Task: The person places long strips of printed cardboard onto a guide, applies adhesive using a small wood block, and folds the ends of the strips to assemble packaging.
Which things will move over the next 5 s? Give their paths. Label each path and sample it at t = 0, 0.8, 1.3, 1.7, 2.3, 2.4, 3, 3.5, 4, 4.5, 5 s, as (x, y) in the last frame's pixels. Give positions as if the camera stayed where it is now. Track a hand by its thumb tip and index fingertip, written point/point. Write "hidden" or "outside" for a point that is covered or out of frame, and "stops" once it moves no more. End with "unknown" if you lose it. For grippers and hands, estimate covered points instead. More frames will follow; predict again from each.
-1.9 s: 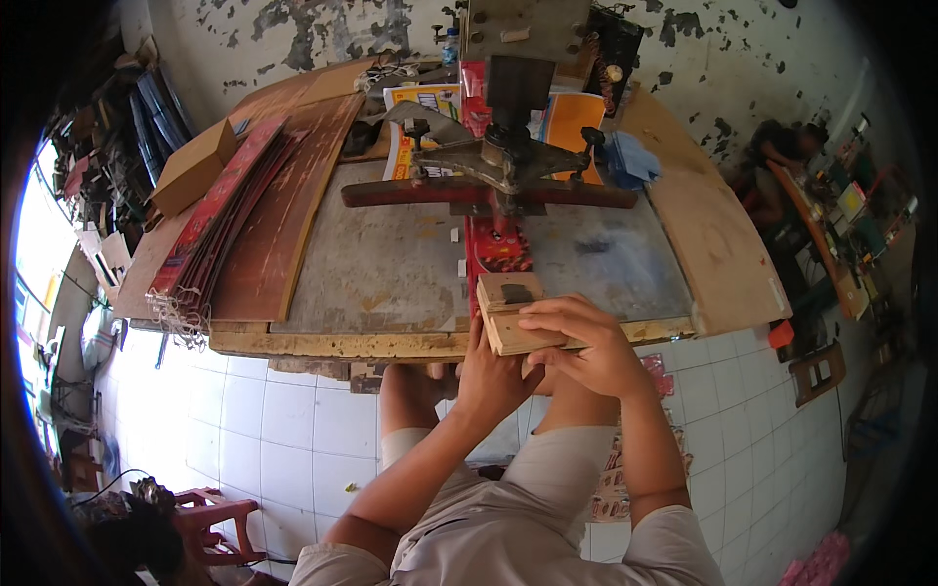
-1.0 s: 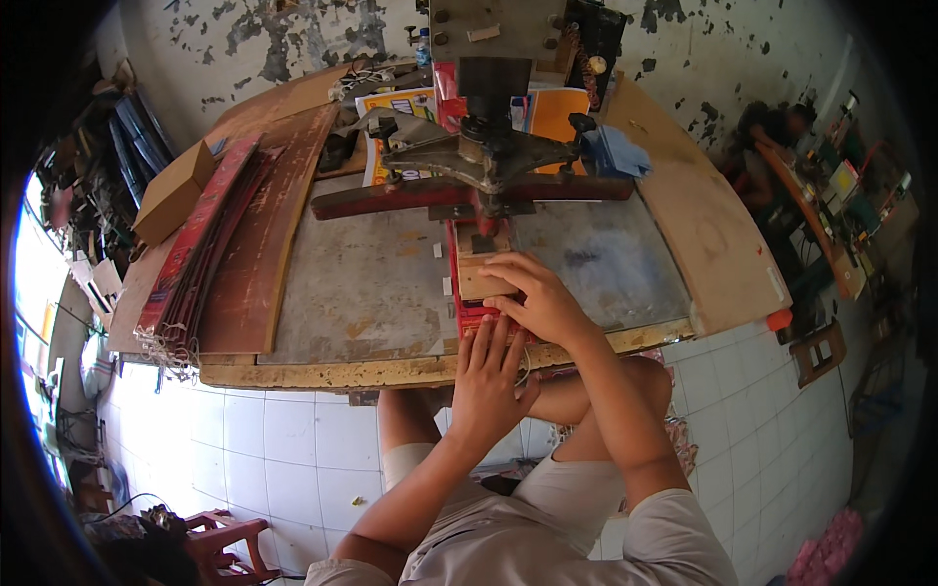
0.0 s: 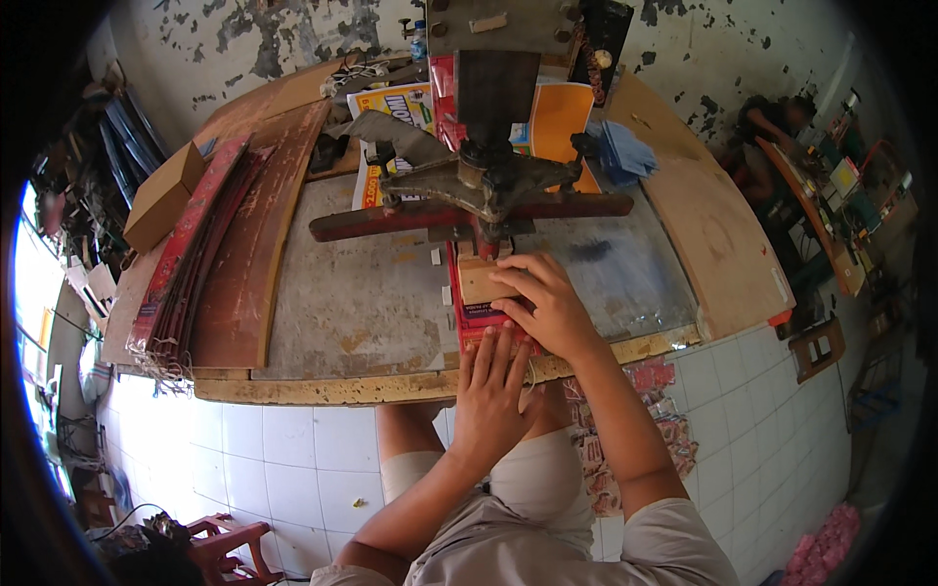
small wooden block: (485, 274) (495, 297) (724, 263) (727, 262) (727, 262) stops
red printed cardboard strip: (467, 233) (467, 233) (467, 233) (467, 233) (467, 233) (467, 233) (467, 233) (467, 233) (471, 229) (512, 244) (535, 347)
left hand: (535, 391)/(524, 339) (513, 402)/(511, 372) (421, 397)/(397, 371) (417, 398)/(396, 374) (417, 398)/(397, 377) (417, 398)/(397, 377) (420, 398)/(399, 377) (422, 397)/(407, 370) (428, 388)/(415, 364) stops
right hand: (498, 306)/(496, 277) (504, 342)/(508, 312) (718, 277)/(729, 264) (722, 276)/(734, 260) (724, 277)/(737, 260) (722, 277)/(737, 260) (721, 275)/(739, 260) (490, 364)/(498, 313) (488, 360)/(496, 307) (591, 372)/(576, 331) (657, 484)/(634, 450)

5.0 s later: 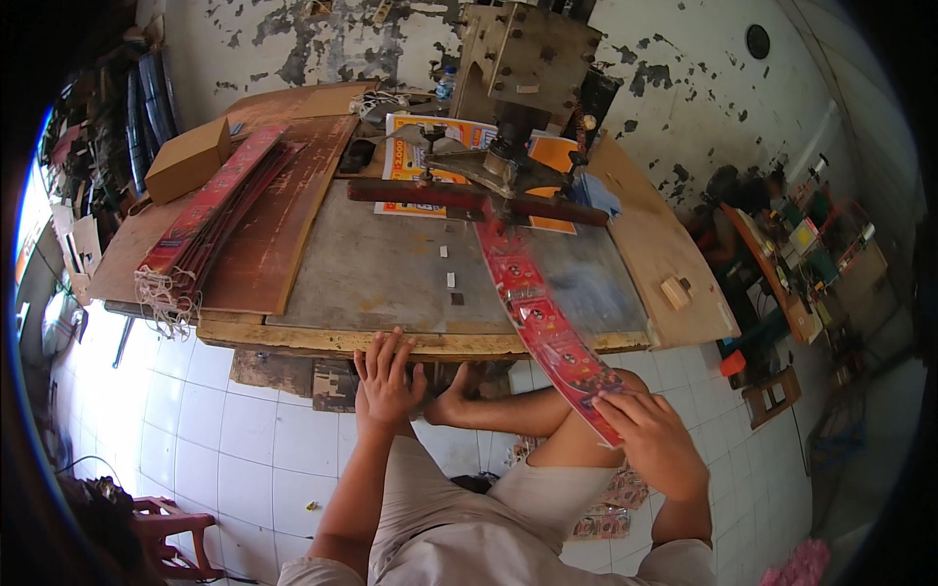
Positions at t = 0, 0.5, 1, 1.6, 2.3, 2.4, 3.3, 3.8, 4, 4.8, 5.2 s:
red printed cardboard strip: (528, 300) (558, 334) (671, 419) (681, 396) (570, 387) (570, 387) hidden hidden hidden hidden hidden
red printed cardboard strip: (210, 196) (210, 196) (210, 196) (210, 196) (210, 196) (210, 196) (224, 182) (208, 196) (201, 219) (488, 396) (542, 390)
left hand: (413, 366)/(409, 341) (413, 366)/(408, 344) (414, 365)/(410, 345) (404, 367)/(392, 346) (292, 323)/(280, 298) (229, 286)/(213, 260) (157, 263)/(157, 258) (143, 222)/(141, 220) (172, 258)/(167, 253) (422, 434)/(420, 424) (442, 321)/(437, 317)
right hand: (622, 437)/(600, 402) (668, 431)/(651, 412) (877, 432)/(888, 410) (701, 407)/(705, 389) (564, 404)/(568, 396) (580, 395)/(592, 378) (573, 369)/(586, 341) (578, 342)/(586, 320) (581, 328)/(590, 309) (585, 461)/(564, 413) (591, 460)/(595, 412)

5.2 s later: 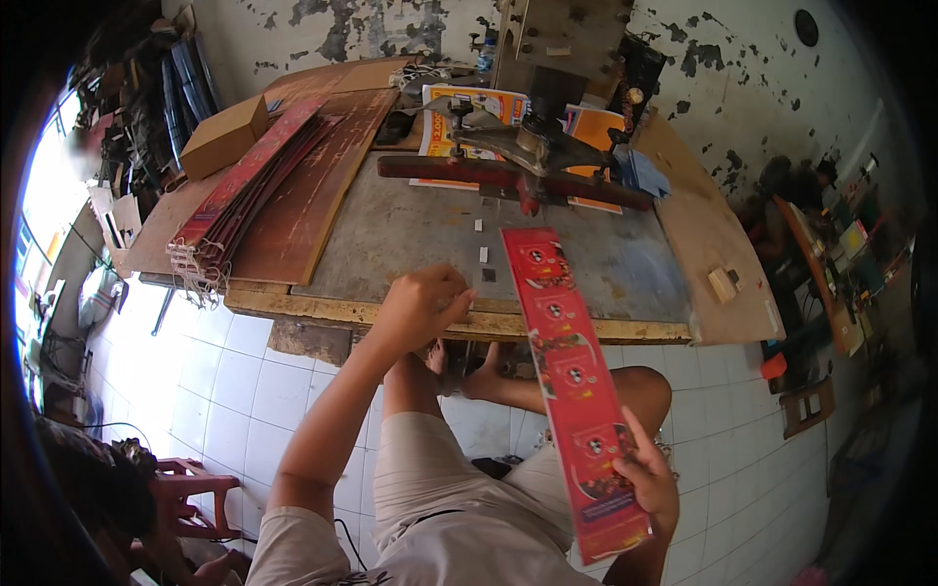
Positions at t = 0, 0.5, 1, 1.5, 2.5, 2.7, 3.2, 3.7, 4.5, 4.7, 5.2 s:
red printed cardboard strip: (573, 378) (525, 357) stops
left hand: (469, 298)/(465, 293) (492, 310)/(494, 276) (492, 309)/(493, 271) (492, 307)/(491, 269) (492, 306)/(492, 267) (493, 305)/(492, 267) (494, 306)/(492, 268) (495, 306)/(493, 267) (492, 306)/(493, 268) (493, 305)/(494, 267) (462, 344)/(465, 315)
right hand: (613, 460)/(625, 408) (547, 457)/(564, 402) (542, 327)/(548, 287) (538, 318)/(544, 282) (539, 314)/(544, 281) (539, 314)/(545, 281) (541, 313)/(546, 279) (541, 314)/(547, 280) (538, 316)/(546, 281) (540, 315)/(547, 282) (714, 293)/(723, 274)

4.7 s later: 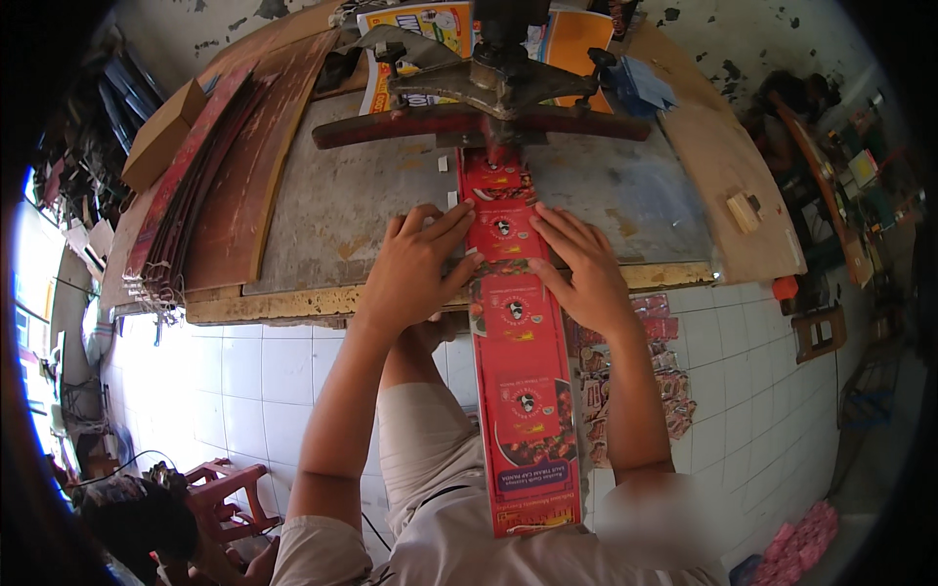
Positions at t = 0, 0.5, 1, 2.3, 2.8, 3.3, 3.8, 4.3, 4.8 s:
small wooden block: (744, 211) (744, 208) (707, 195) (529, 283) stops
clear plastic sheet: hidden hidden hidden (654, 194) (653, 202) (655, 198) (669, 207) (656, 196) (660, 170)
left hand: (476, 260)/(471, 212) (445, 310)/(444, 275) (440, 309)/(432, 274) (443, 309)/(439, 274) (444, 311)/(442, 277) (443, 311)/(443, 277) (444, 310)/(443, 279) (442, 312)/(441, 279) (442, 315)/(426, 271)
right hand: (535, 265)/(539, 222) (733, 220)/(742, 199) (695, 222)/(703, 201) (638, 211)/(655, 201) (648, 241)/(651, 212) (673, 228)/(670, 209) (695, 235)/(703, 210) (680, 220)/(687, 213) (696, 179)/(696, 170)

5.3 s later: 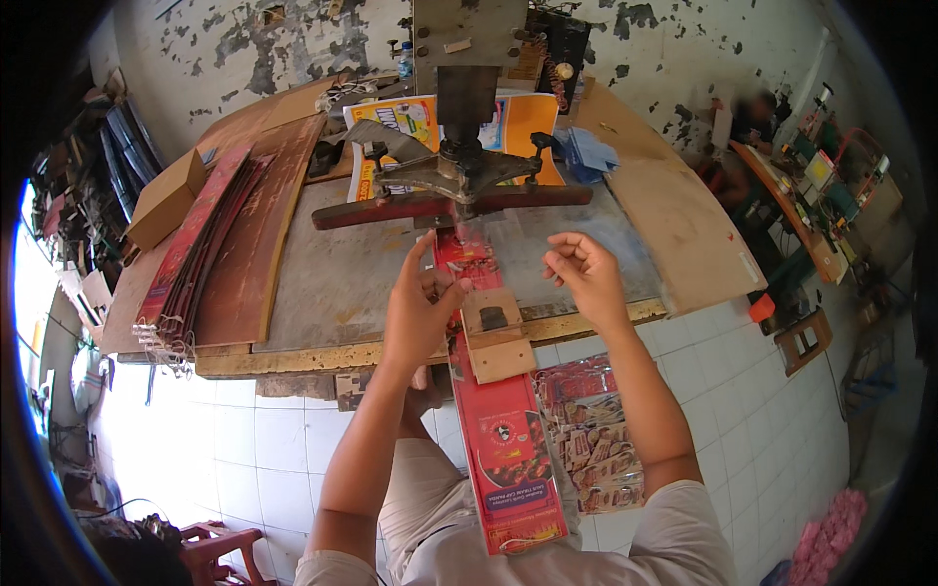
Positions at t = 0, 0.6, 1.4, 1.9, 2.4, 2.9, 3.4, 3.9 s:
small wooden block: (497, 334) (497, 334) (497, 337) (498, 336) (500, 332) (492, 316) (471, 262) (466, 252)
clear plastic sheet: (506, 271) (494, 312) (490, 320) (491, 320) hidden hidden hidden hidden
left hand: (463, 286)/(431, 239) (450, 322)/(428, 274) (466, 345)/(464, 329) (466, 344)/(462, 327) (440, 347)/(428, 311) (455, 349)/(450, 311) stops
right hand: (549, 255)/(548, 244) (534, 301)/(534, 271) (519, 333)/(511, 314) (519, 333)/(514, 311) (516, 384)/(511, 353) (509, 366)/(504, 334) (481, 301)/(478, 275) (473, 283)/(471, 260)

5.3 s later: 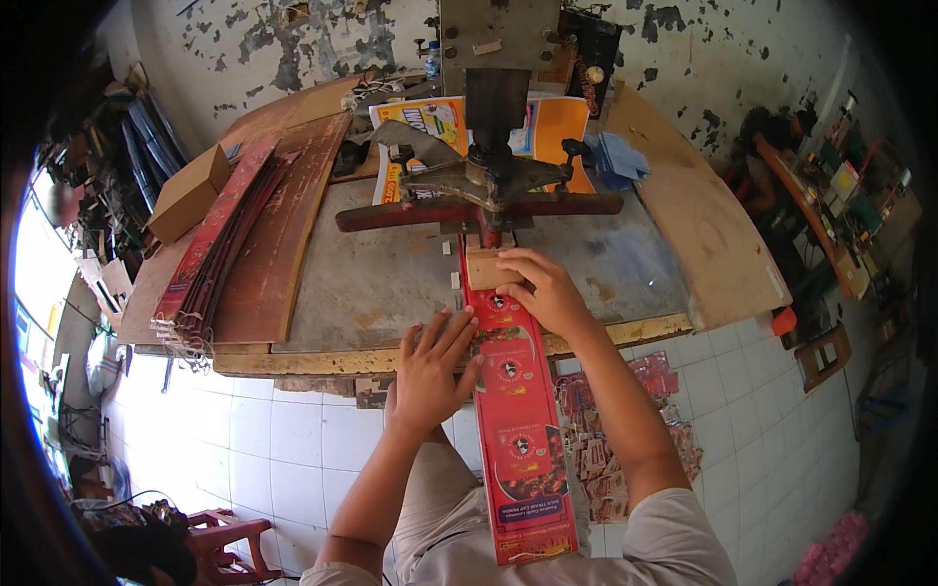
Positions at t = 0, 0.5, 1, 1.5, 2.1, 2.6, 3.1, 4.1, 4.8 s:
small wooden block: (492, 264) (660, 277) (712, 273) stops
red printed cardboard strip: (511, 385) (511, 385) (511, 385) (511, 385) (511, 385) (517, 380) (510, 355) (502, 328) (502, 330)
left hand: (474, 361)/(471, 322) (450, 390)/(440, 358) (451, 389)/(441, 361) (453, 389)/(440, 361) (454, 391)/(443, 362) (457, 388)/(449, 357) (481, 387)/(477, 353) (474, 369)/(471, 328) (473, 368)/(471, 326)
right hand: (498, 294)/(500, 268) (666, 311)/(675, 293) (644, 322)/(653, 301) (596, 354)/(602, 323) (590, 375)/(593, 345) (558, 439)/(558, 395) (544, 427)/(558, 378) (534, 332)/(534, 310) (530, 335)/(529, 310)

